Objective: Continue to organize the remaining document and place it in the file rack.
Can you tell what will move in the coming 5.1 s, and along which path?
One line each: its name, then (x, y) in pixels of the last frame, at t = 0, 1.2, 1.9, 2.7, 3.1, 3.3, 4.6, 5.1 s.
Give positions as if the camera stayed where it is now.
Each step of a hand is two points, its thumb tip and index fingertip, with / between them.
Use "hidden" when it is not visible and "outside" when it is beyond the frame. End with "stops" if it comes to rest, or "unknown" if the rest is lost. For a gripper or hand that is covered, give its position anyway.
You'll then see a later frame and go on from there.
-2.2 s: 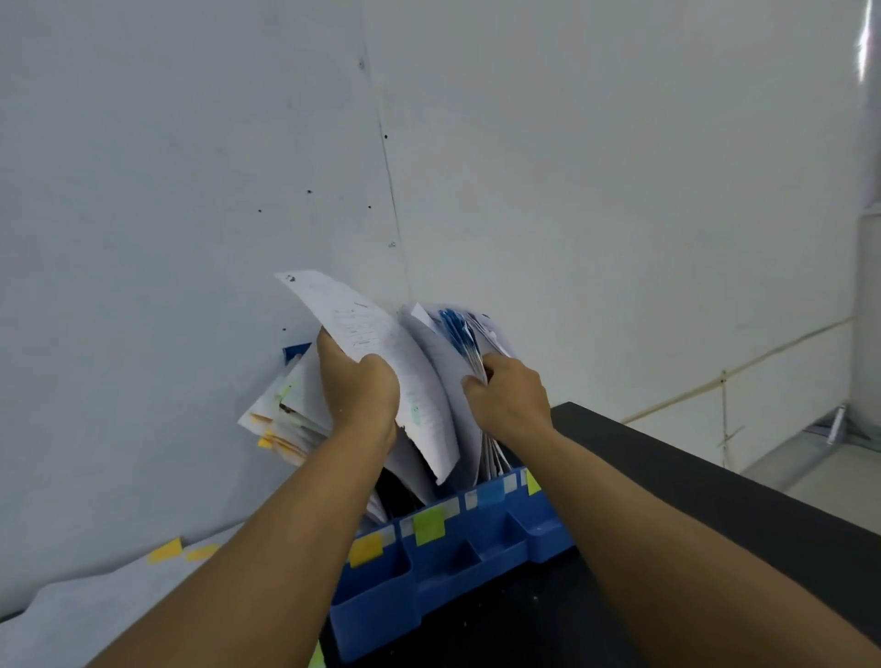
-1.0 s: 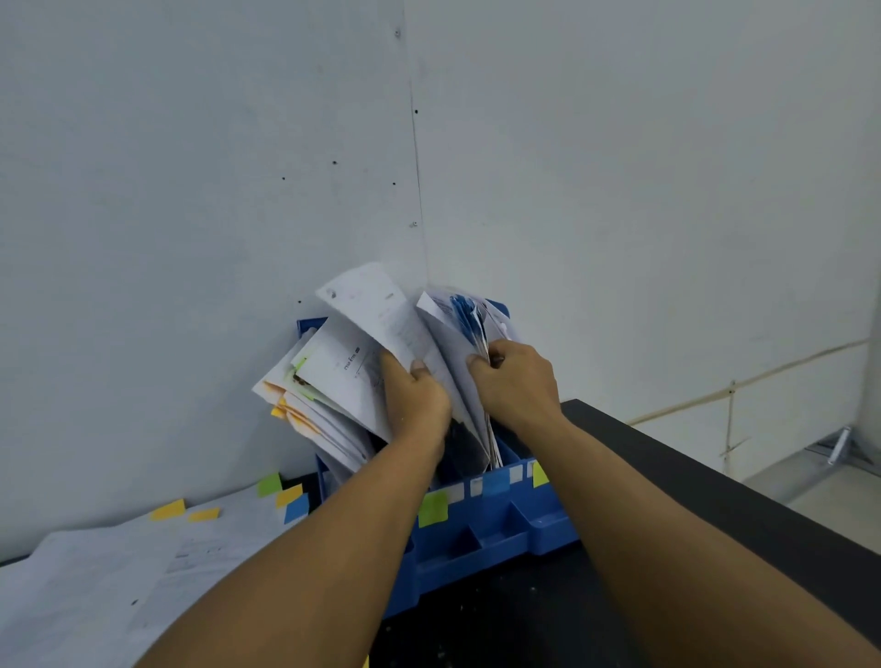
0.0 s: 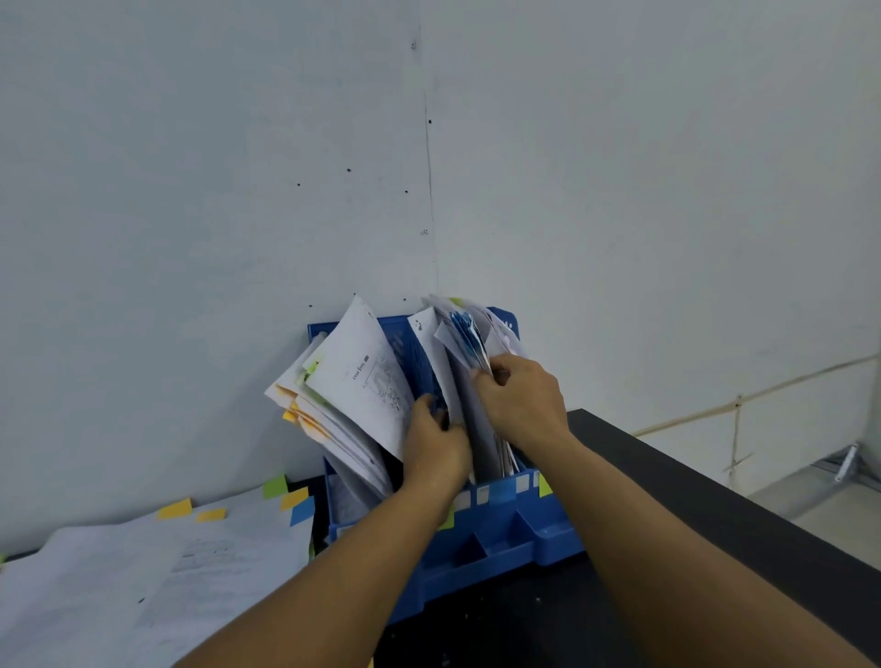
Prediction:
document with blue tab: (220, 578) (220, 578) outside (125, 648) (322, 526) (494, 338) (410, 248) (426, 360)
left hand: (455, 420)/(430, 386) outside outside outside/(45, 639) (170, 499)/(169, 474) (241, 432)/(236, 411) (398, 360)/(396, 363) (389, 378)/(399, 375)
right hand: (478, 367)/(483, 391) (218, 656)/(259, 597) outside/(261, 587) (234, 605)/(230, 569) (435, 464)/(423, 495) (587, 329)/(579, 363) (440, 246)/(451, 292) (472, 415)/(466, 412)

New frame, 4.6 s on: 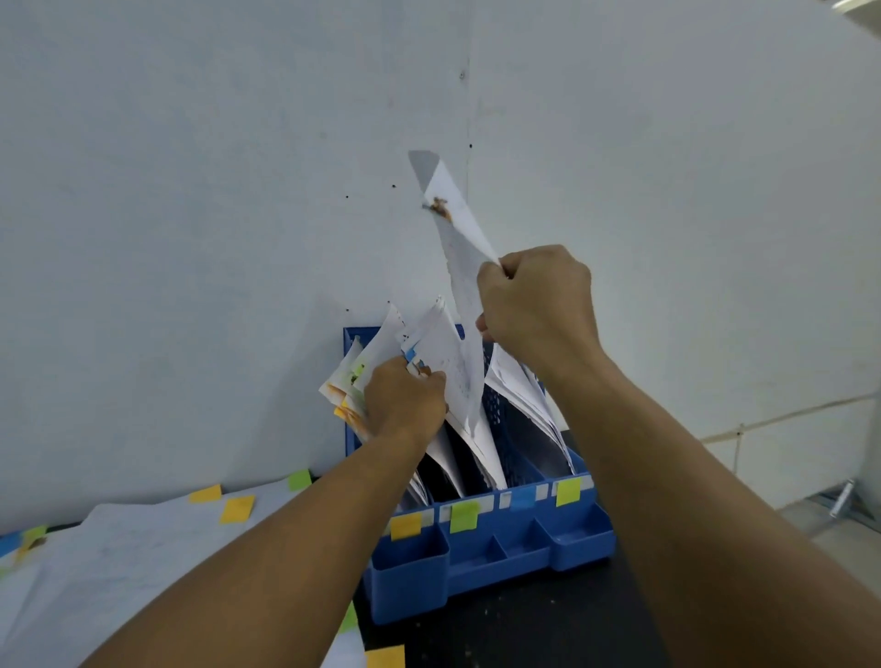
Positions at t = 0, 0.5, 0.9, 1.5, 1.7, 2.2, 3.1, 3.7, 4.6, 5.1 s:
document with blue tab: (465, 269) (460, 370) (464, 377) (453, 375) (453, 387) stops
illustrated worksheet with green tab: outside outside outside outside outside outside outside outside outside (314, 424)
left hand: (439, 369)/(437, 371) (428, 385)/(438, 382) (429, 380)/(421, 370) (428, 397)/(425, 395) (365, 462)/(373, 461) outside/(51, 666) outside outside outside (164, 403)/(154, 381)
right hand: (497, 270)/(503, 312) (503, 424)/(496, 421) (505, 432)/(499, 422) (482, 416)/(487, 423) (444, 438)/(446, 424) (180, 632)/(186, 608) outside/(201, 646) outside (194, 554)/(270, 482) (427, 402)/(411, 409)

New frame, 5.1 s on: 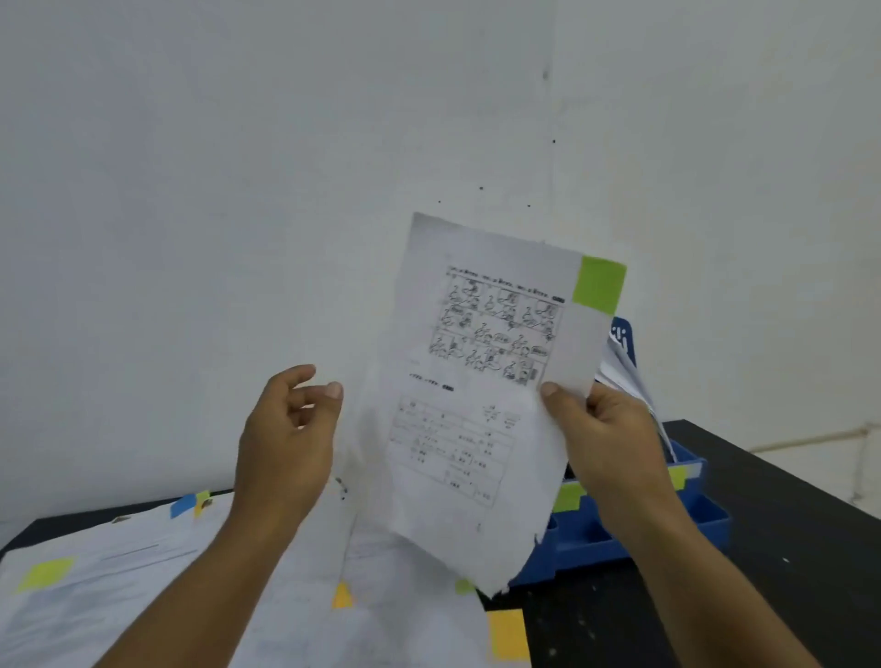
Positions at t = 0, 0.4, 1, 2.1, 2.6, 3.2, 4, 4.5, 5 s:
illustrated worksheet with green tab: (475, 393) (532, 422) (453, 483) (533, 409) (494, 408) (534, 363) (557, 367) (538, 327) (530, 359)
left hand: (333, 382)/(321, 365) (544, 398)/(501, 362) (418, 428)/(425, 414) (460, 351)/(475, 341) (437, 345)/(441, 334) (500, 321)/(499, 284) (551, 350)/(552, 310) (535, 357)/(525, 329) (542, 397)/(531, 376)
right hand: (548, 381)/(535, 387) (549, 402)/(534, 421) (537, 426)/(534, 404) (593, 378)/(589, 379) (607, 377)/(600, 379) (588, 379)/(585, 377) (587, 377)/(584, 395) (582, 371)/(579, 391) (562, 378)/(569, 405)

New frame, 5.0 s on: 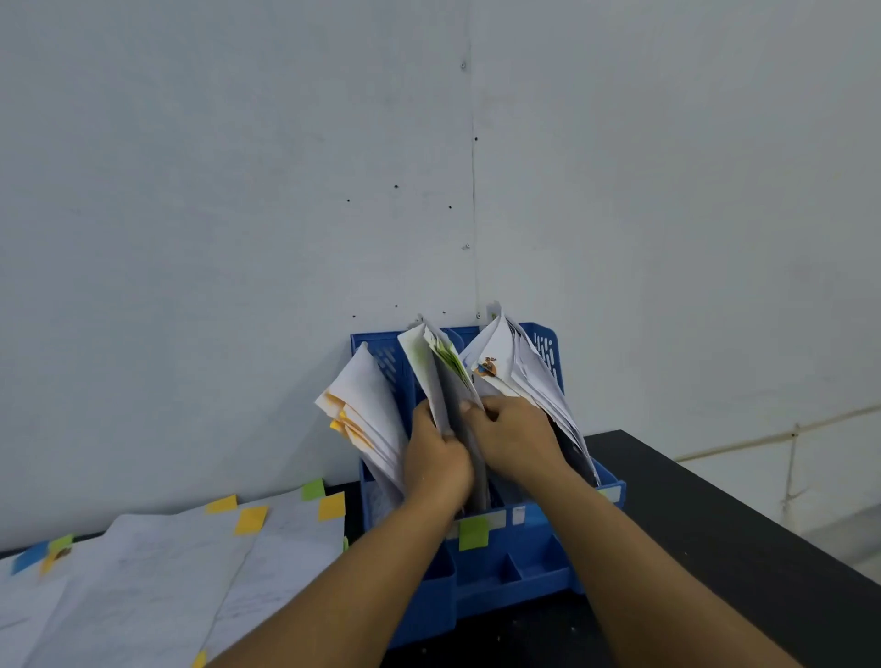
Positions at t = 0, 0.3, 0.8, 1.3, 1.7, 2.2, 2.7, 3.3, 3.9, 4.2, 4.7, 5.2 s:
illustrated worksheet with green tab: (429, 379) (410, 406) hidden hidden hidden hidden hidden hidden hidden hidden hidden hidden
printed letter with yellow-green tab: (27, 620) (27, 620) (27, 620) (27, 620) outside outside outside (226, 640) (735, 356) (665, 326) (555, 348) (544, 360)
left hand: (443, 421)/(435, 396) (424, 493)/(429, 446) outside/(164, 662) outside outside outside outside (164, 586)/(192, 571) (377, 555)/(363, 521) (407, 575)/(398, 559) (410, 581)/(405, 589) (409, 581)/(398, 596)
right hand: (465, 399)/(471, 430) (424, 438)/(447, 428) (219, 606)/(234, 565) outside outside (154, 661)/outside (256, 605)/(231, 616) (393, 548)/(376, 542) (867, 353)/(851, 376) (771, 310)/(749, 332) (597, 344)/(599, 384) (588, 366)/(590, 390)

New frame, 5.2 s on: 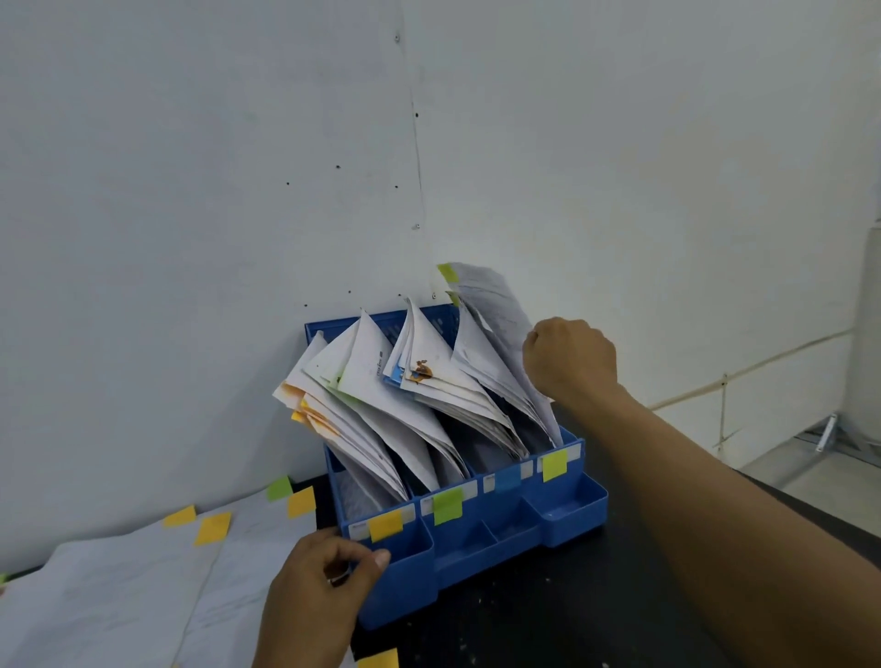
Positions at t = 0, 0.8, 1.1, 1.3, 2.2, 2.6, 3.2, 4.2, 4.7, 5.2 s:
printed letter with yellow-green tab: (502, 331) (480, 353) (476, 386) (476, 386) hidden hidden hidden hidden hidden hidden
handwritten document with orange tab: outside outside outside outside outside outside (119, 522) (294, 372) (302, 365) (309, 397)
left hand: (389, 560)/(380, 575) (293, 575)/(295, 553) outside outside outside outside/(167, 573) (138, 527)/(127, 469) (246, 314)/(264, 297) (306, 381)/(292, 362) (359, 421)/(343, 408)
right hand: (544, 333)/(548, 355) (498, 386)/(504, 362) (350, 529)/(343, 531) (341, 626)/(361, 650) (394, 540)/(398, 547) (274, 501)/(286, 503) (305, 452)/(339, 401) (382, 379)/(389, 359) (371, 387)/(385, 370) (359, 391)/(381, 373)

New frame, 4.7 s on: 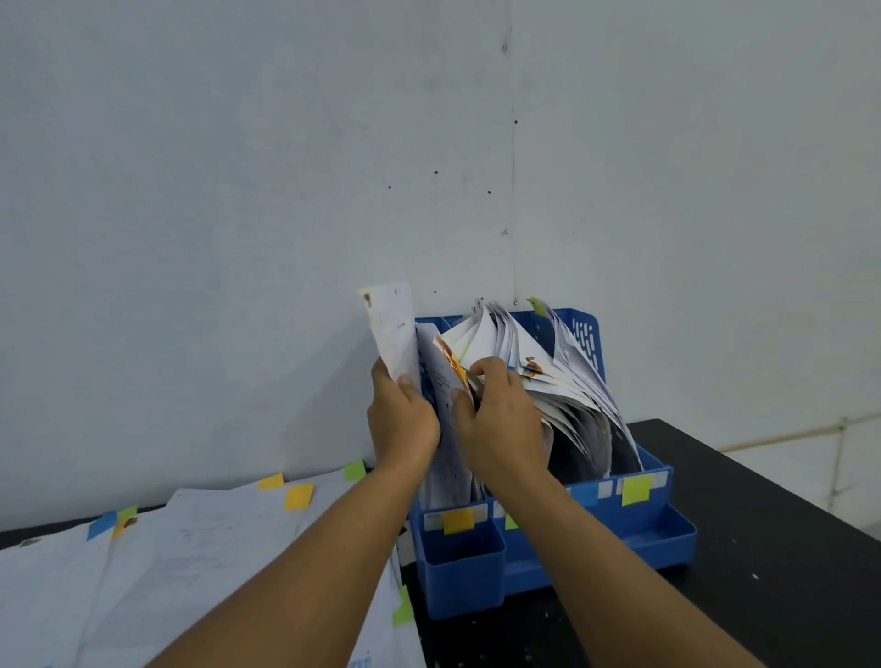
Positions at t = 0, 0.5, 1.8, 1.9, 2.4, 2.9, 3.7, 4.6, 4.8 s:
handwritten document with orange tab: (402, 358) (408, 388) hidden hidden hidden hidden hidden hidden hidden
document with orange tab and brass fastener: (186, 578) (186, 578) (186, 578) (186, 578) (236, 603) (252, 591) (241, 495) (404, 364) (403, 370)
left hand: (397, 373)/(384, 354) (442, 416)/(426, 402) outside/(207, 665) outside outside (250, 638)/(242, 591) (213, 483)/(230, 459) (363, 333)/(379, 320) (376, 345)/(380, 332)
right hand: (457, 385)/(471, 370) (446, 388)/(467, 373) (295, 665)/(309, 625) (293, 665)/(309, 626) (295, 569)/(301, 610) (291, 585)/(267, 555) (397, 425)/(428, 381) (461, 355)/(465, 344) (449, 359)/(461, 349)

